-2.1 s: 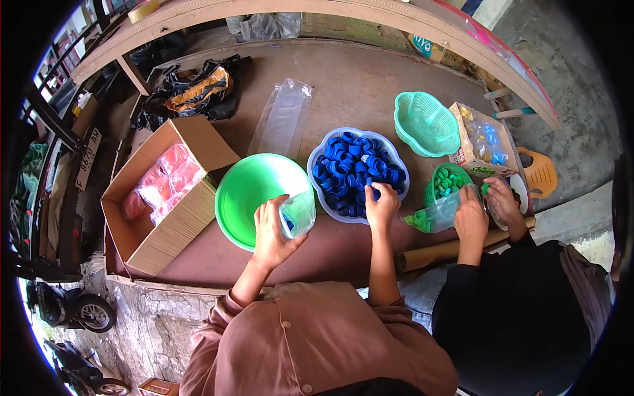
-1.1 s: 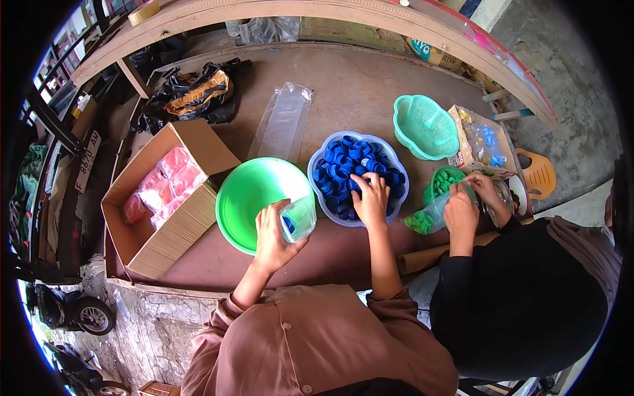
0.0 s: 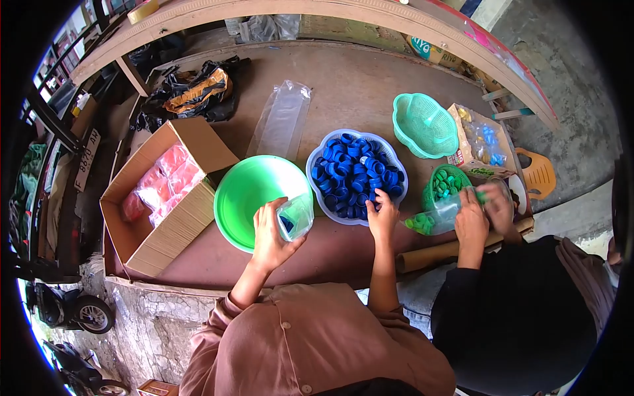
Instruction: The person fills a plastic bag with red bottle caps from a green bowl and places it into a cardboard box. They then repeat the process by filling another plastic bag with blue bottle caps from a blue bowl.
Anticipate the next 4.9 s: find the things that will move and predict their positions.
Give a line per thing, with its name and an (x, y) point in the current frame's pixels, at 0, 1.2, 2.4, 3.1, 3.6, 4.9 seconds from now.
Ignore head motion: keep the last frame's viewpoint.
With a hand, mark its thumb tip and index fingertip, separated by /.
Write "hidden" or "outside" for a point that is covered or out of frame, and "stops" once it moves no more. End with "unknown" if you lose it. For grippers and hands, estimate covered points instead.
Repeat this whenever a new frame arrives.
right hand: (367, 200)/(376, 189) (350, 173)/(346, 178) (361, 186)/(363, 179) (361, 205)/(366, 201) (346, 201)/(343, 200) (306, 215)/(312, 198)

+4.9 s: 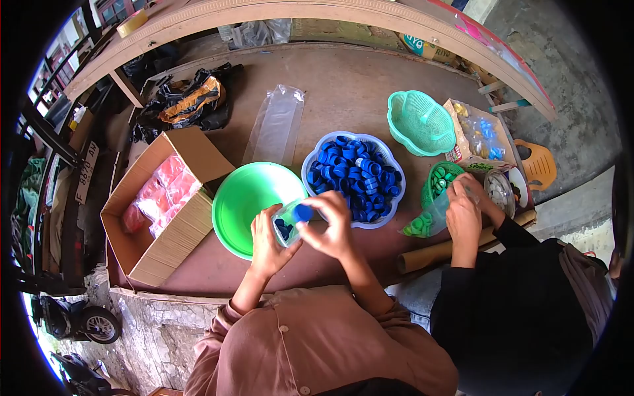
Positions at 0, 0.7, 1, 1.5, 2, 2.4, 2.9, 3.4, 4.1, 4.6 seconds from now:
blue bottle cap: hidden (379, 180) (371, 169) hidden hidden hidden hidden hidden hidden hidden
blue bottle cap: hidden hidden hidden hidden (376, 173) (343, 180) hidden hidden hidden hidden
blue bottle cap: hidden hidden hidden hidden hidden hidden (394, 183) (374, 178) (372, 194) hidden
right hand: (301, 222)/(307, 204) (372, 176)/(377, 172) (382, 173)/(378, 174) (296, 230)/(296, 221) (367, 168)/(372, 166) (353, 184)/(349, 184) (388, 177)/(394, 174) (371, 180)/(367, 166) (361, 190)/(364, 185) (374, 194)/(376, 189)

